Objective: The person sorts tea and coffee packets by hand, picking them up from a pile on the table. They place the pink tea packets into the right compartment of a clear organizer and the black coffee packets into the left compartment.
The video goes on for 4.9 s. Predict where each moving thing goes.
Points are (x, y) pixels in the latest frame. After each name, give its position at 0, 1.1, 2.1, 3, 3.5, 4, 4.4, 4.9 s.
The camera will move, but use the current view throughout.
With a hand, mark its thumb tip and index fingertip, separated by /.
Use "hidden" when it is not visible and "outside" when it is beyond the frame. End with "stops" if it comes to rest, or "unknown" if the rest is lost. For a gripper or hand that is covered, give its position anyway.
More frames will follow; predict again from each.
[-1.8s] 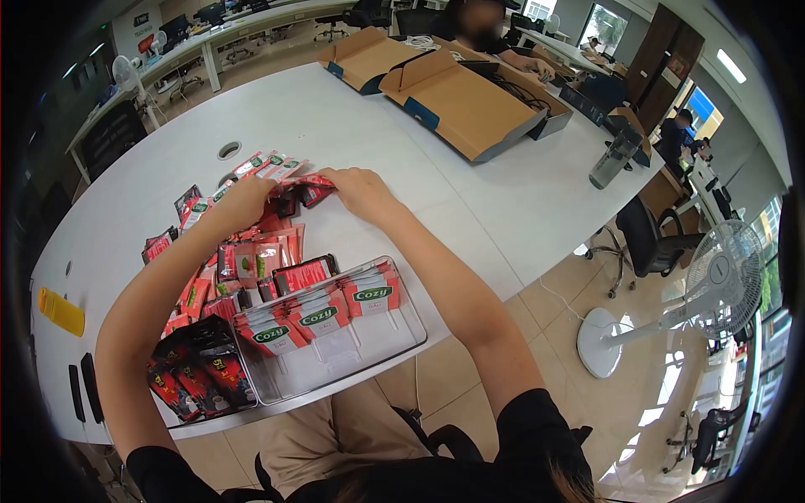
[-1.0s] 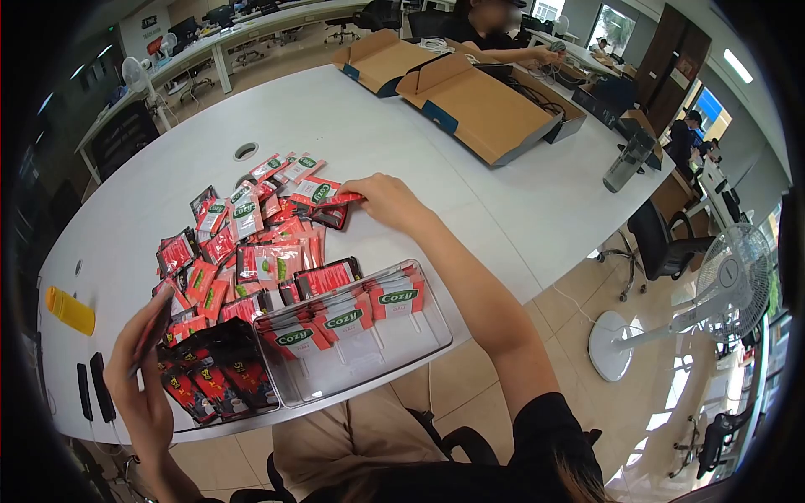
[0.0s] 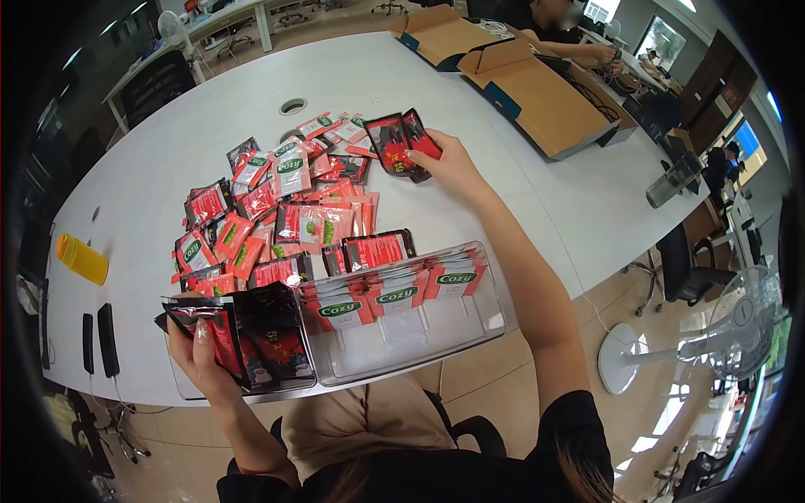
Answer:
bunch of black coffee packets: (206, 329) (191, 312) (187, 308) (172, 307) (171, 307) (184, 316) (180, 318) (188, 315)
black and red coffee packet: (391, 143) (416, 126) (425, 146) (417, 163) (411, 173) (415, 175) (427, 158) (458, 113)
black and red coffee packet: (420, 143) (424, 152) (411, 176) stops
left hand: (197, 321)/(197, 297) (205, 305)/(171, 284) (212, 304)/(170, 293) (191, 300)/(191, 284) (186, 303)/(184, 284) (171, 310)/(177, 283) (166, 314)/(162, 294) (209, 308)/(188, 293)
right hand: (408, 155)/(407, 144) (421, 145)/(424, 127) (442, 130)/(443, 120) (436, 146)/(429, 140) (420, 163)/(427, 136) (425, 158)/(428, 135) (442, 141)/(445, 121) (482, 102)/(491, 85)

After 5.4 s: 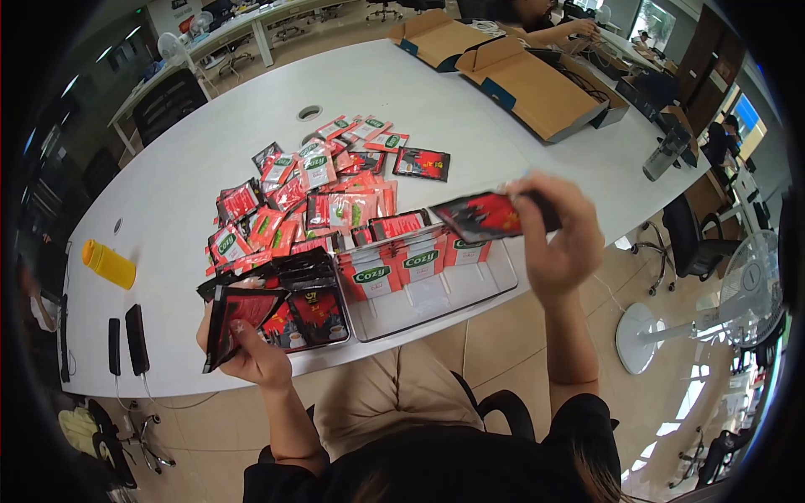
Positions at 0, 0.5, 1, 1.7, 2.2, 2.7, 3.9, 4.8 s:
bunch of black coffee packets: (241, 322) (217, 319) (249, 293) (213, 293) (205, 300) (209, 300) (263, 310) (308, 335)
black and red coffee packet: (488, 215) (425, 243) (525, 236) (292, 303) (280, 322) (280, 322) hidden hidden
left hand: (232, 315)/(216, 298) (206, 324)/(186, 310) (231, 292)/(203, 268) (195, 296)/(183, 280) (186, 305)/(178, 287) (192, 301)/(182, 283) (252, 312)/(210, 290) (296, 336)/(295, 318)
right hand: (517, 194)/(529, 170) (457, 210)/(455, 175) (538, 225)/(551, 197) (310, 327)/(279, 299) (308, 304)/(271, 261) (312, 294)/(277, 240) (303, 334)/(301, 300) (336, 357)/(317, 329)

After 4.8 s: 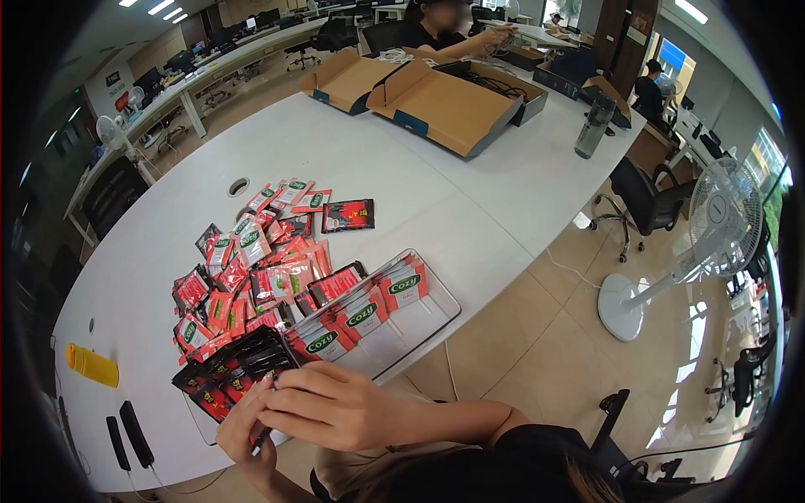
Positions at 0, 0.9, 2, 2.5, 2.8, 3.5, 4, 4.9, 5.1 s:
bunch of black coffee packets: (267, 409) (250, 400) (240, 378) (237, 381) (232, 384) (230, 378) (230, 394) hidden hidden
left hand: (262, 410)/(255, 394) (245, 410)/(199, 401) (252, 399)/(215, 331) (259, 423)/(213, 336) (251, 412)/(209, 334) (239, 391)/(208, 332) (214, 375)/(189, 331) (252, 243)/(244, 209) (252, 236)/(247, 202)
right hand: (291, 424)/(265, 404) (281, 390)/(278, 373) (271, 380)/(230, 334) (271, 379)/(227, 336) (264, 382)/(220, 330) (264, 374)/(220, 336) (328, 317)/(304, 237) (353, 227)/(342, 203) (353, 226)/(344, 201)

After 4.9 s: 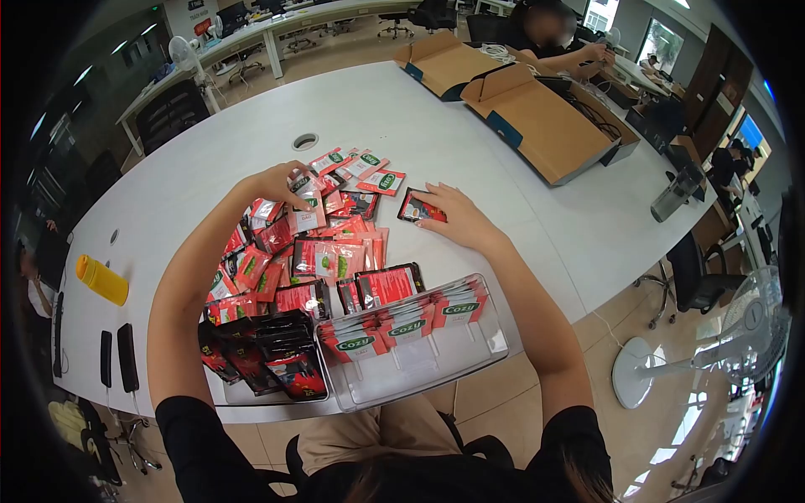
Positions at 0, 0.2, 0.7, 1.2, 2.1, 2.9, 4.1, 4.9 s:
pink Cozy tea packet: (306, 205) (309, 192) (312, 246) (314, 256) (392, 415) (529, 278) (459, 304) (454, 310)
bunch of pink tea packets: (308, 199) (314, 195) (316, 248) (316, 258) (373, 412) (325, 416) (331, 420) (339, 429)
left hand: (306, 208)/(306, 168) (308, 200)/(311, 162) (310, 237)/(320, 225) (310, 254)/(314, 239) (368, 426)/(361, 422) (340, 408)/(303, 420) (346, 414)/(307, 418) (325, 420)/(317, 416)
right hand: (420, 225)/(416, 195) (421, 224)/(418, 193) (420, 223)/(418, 193) (420, 226)/(418, 195) (424, 428)/(391, 410) (538, 326)/(538, 288) (468, 330)/(464, 321) (456, 326)/(428, 250)

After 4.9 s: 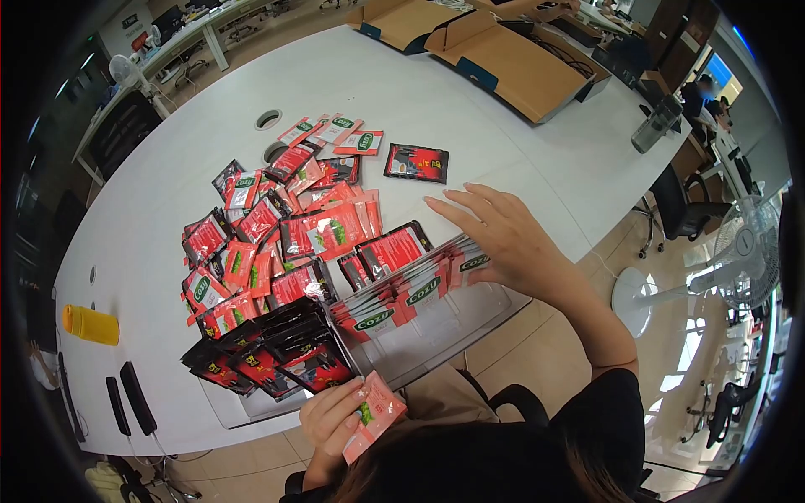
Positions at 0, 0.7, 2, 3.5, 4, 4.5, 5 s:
bunch of pink tea packets: (374, 415) (397, 349) (409, 302) (401, 307) stops
black and red coffee packet: (260, 219) (260, 219) (260, 219) (260, 219) (259, 208) (286, 165) (281, 171)
black and red coffee packet: (291, 162) (291, 162) (291, 162) (291, 162) (291, 162) (291, 162) (297, 144)
left hand: (362, 412)/(354, 411) (403, 359)/(373, 342) (372, 336)/(379, 318) (235, 231)/(234, 208) (266, 228)/(267, 184) (296, 161)/(287, 137) (291, 168)/(280, 139)
right hand: (474, 279)/(437, 202) (449, 356)/(449, 327) (443, 312)/(436, 277) (550, 209)/(543, 198) (538, 212)/(535, 199) (536, 211)/(530, 204) (531, 211)/(525, 206)

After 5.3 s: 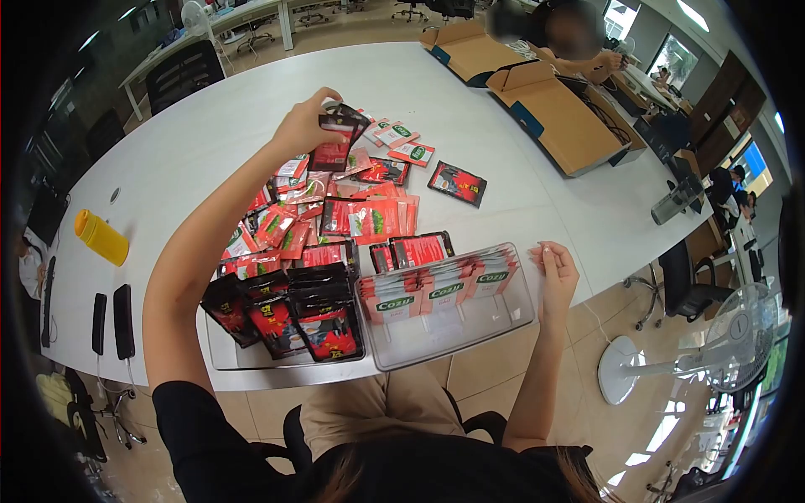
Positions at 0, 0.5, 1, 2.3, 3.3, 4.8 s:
black and red coffee packet: (331, 143) (246, 303) (360, 446) (287, 394) (258, 345) (204, 333)
black and red coffee packet: (351, 123) (250, 326) (369, 457) (274, 397) (286, 364) (316, 370)
left hand: (344, 140)/(332, 112) (246, 278)/(217, 255) (363, 468)/(313, 379) (297, 399)/(290, 378) (275, 349)/(261, 302) (192, 292)/(189, 262)
right hand: (547, 249)/(542, 244) (592, 296)/(582, 281) (368, 444)/(387, 422) (320, 388)/(321, 377) (336, 349)/(333, 335) (343, 341)/(332, 319)

